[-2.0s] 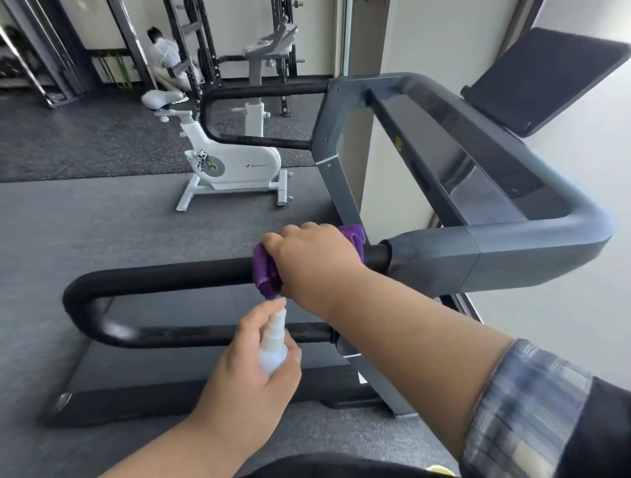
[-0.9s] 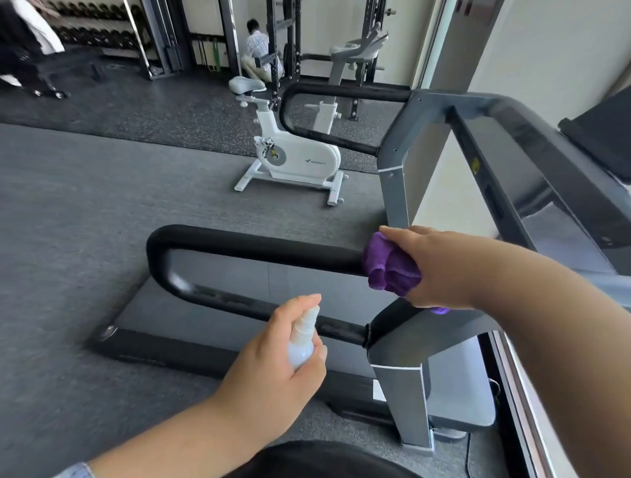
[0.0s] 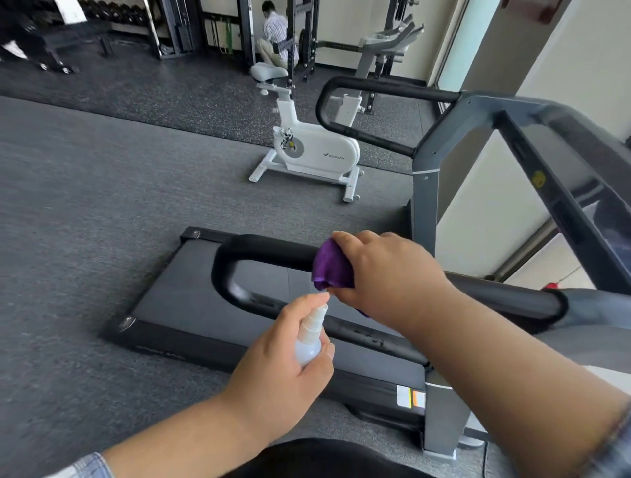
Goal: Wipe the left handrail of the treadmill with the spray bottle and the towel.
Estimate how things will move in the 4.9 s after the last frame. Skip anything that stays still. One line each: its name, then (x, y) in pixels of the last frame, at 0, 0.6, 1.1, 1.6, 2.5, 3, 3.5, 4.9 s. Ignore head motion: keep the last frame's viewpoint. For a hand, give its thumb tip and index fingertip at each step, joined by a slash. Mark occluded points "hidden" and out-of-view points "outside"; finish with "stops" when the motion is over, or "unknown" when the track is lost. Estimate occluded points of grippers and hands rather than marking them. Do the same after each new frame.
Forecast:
small white spray bottle: (309, 341) (199, 306) (136, 310) (112, 310) (124, 309) (123, 303) (203, 318) (227, 350)
purple towel: (337, 268) (229, 254) (298, 251) (283, 256) (272, 248) (239, 251) (328, 262) (315, 255)
left hand: (329, 347)/(334, 303) (232, 312)/(217, 273) (164, 323)/(156, 277) (135, 326)/(137, 277) (155, 318)/(144, 275) (160, 314)/(133, 273) (235, 334)/(222, 297) (254, 357)/(250, 311)
right hand: (324, 284)/(333, 227) (239, 267)/(234, 224) (254, 261)/(257, 235) (243, 288)/(269, 224) (219, 252)/(226, 239) (211, 265)/(211, 241) (327, 297)/(333, 247) (305, 281)/(298, 238)

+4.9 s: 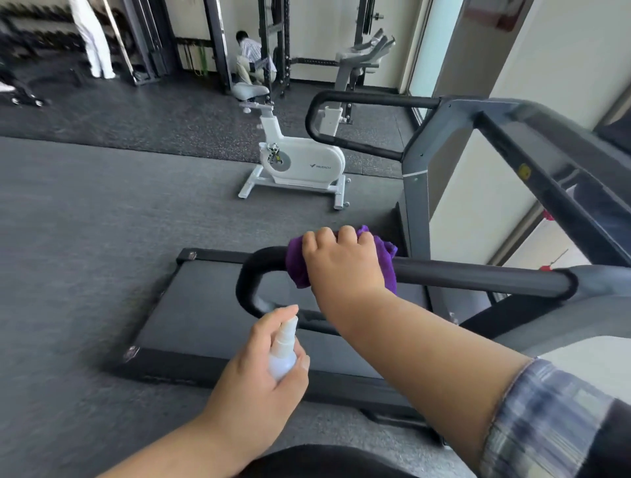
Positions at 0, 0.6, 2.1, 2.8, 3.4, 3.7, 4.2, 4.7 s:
small white spray bottle: (282, 355) (180, 350) (423, 358) (435, 385) (373, 386) (309, 374) (227, 355) (191, 343)
purple towel: (340, 259) (276, 264) (506, 295) (488, 380) (412, 335) (375, 328) (278, 300) (257, 286)
left hand: (304, 360)/(303, 314) (212, 355)/(198, 308) (435, 368)/(460, 330) (440, 385)/(461, 349) (383, 387)/(391, 348) (323, 374)/(328, 336) (243, 363)/(252, 324) (210, 355)/(218, 316)
right hand: (333, 284)/(322, 245) (235, 284)/(243, 272) (492, 331)/(522, 273) (478, 362)/(485, 340) (402, 353)/(405, 316) (357, 342)/(363, 307) (278, 286)/(271, 281) (250, 299)/(255, 290)

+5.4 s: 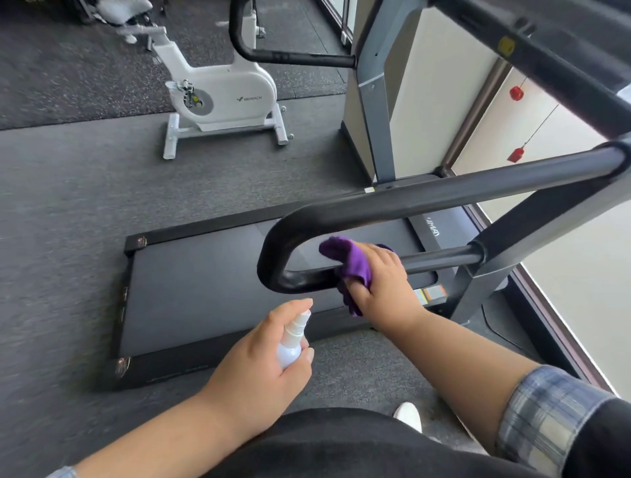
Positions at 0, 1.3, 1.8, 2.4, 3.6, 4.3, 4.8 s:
small white spray bottle: (290, 345) (467, 300) (466, 307) (413, 316) (231, 376) (313, 350) (422, 321)
purple towel: (351, 269) (445, 255) (395, 260) (391, 264) (297, 285) (315, 273) (449, 254)
left hand: (310, 350)/(319, 309) (468, 306)/(496, 263) (464, 308)/(482, 263) (418, 317)/(435, 274) (261, 375)/(256, 335) (331, 353)/(345, 317) (429, 327)/(454, 287)
right hand: (347, 277)/(337, 243) (446, 270)/(435, 234) (394, 283)/(376, 240) (390, 285)/(376, 246) (287, 273)/(287, 264) (325, 310)/(308, 254) (464, 273)/(450, 230)

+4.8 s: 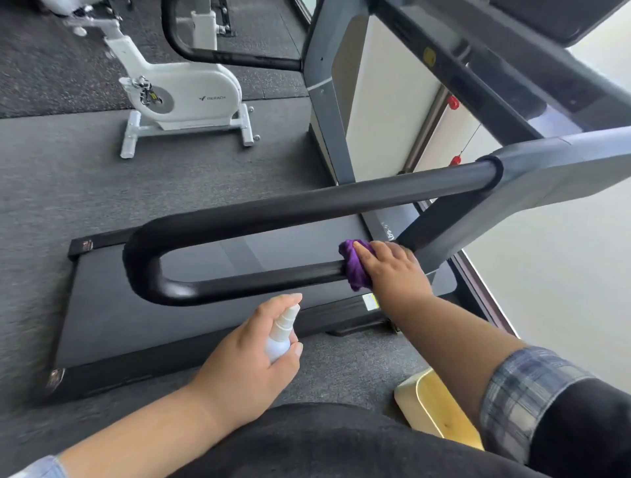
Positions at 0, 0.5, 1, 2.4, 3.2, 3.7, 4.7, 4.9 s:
small white spray bottle: (279, 338) (213, 357) (210, 336) (366, 267) (256, 289) (255, 306) (251, 345) (225, 355)
purple towel: (361, 263) (268, 275) (230, 281) (385, 335) (314, 350) (284, 356) (355, 261) (318, 269)
left hand: (298, 343)/(306, 303) (236, 357)/(230, 314) (233, 341)/(231, 298) (368, 273)/(370, 250) (256, 298)/(257, 265) (170, 319)/(180, 278) (261, 345)/(257, 306) (234, 355)/(232, 315)
right hand: (375, 282)/(361, 239) (236, 292)/(238, 253) (228, 318)/(206, 263) (397, 351)/(371, 318) (323, 368)/(294, 331) (289, 375)/(264, 340) (339, 278)/(338, 253) (297, 290)/(295, 259)

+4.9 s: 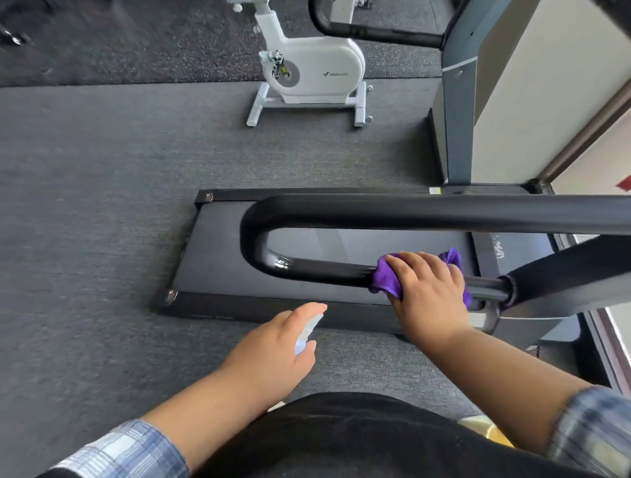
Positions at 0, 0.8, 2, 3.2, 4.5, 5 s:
small white spray bottle: (305, 336) (220, 329) (233, 320) (315, 325) (260, 329) (272, 317)
purple towel: (414, 276) (298, 265) (298, 267) (361, 272) (288, 261) (301, 259)
left hand: (312, 339)/(319, 300) (230, 337)/(241, 299) (241, 326)/(259, 293) (328, 335)/(338, 295) (274, 338)/(278, 291) (287, 329)/(300, 291)
right hand: (385, 292)/(391, 259) (258, 276)/(280, 235) (292, 283)/(297, 232) (371, 304)/(346, 242) (270, 276)/(274, 244) (289, 283)/(289, 240)

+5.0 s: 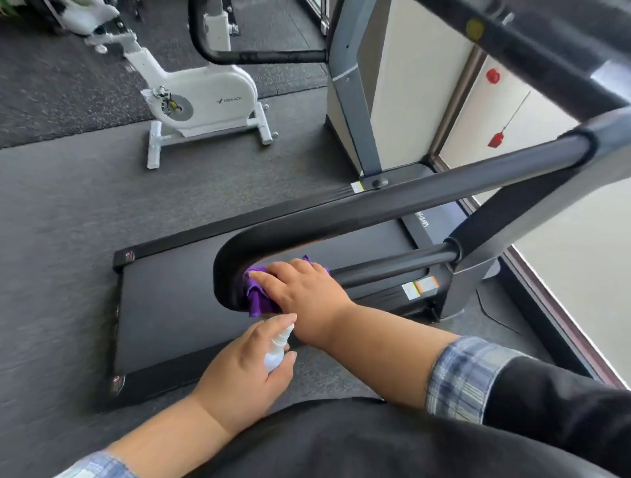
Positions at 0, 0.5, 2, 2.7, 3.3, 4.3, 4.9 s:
small white spray bottle: (275, 352) (352, 341) (344, 335) (366, 353) (306, 445) (368, 345) outside
purple towel: (276, 285) (402, 260) (354, 270) (391, 266) (256, 305) (415, 275) outside
left hand: (293, 357)/(293, 315) (366, 349)/(367, 306) (355, 342)/(357, 302) (376, 353)/(376, 316) (317, 432)/(308, 392) (382, 344)/(359, 300) outside
right hand: (272, 313)/(258, 271) (397, 279)/(388, 240) (364, 293)/(334, 251) (388, 265)/(367, 241) (248, 307)/(249, 286) (417, 279)/(395, 250) outside

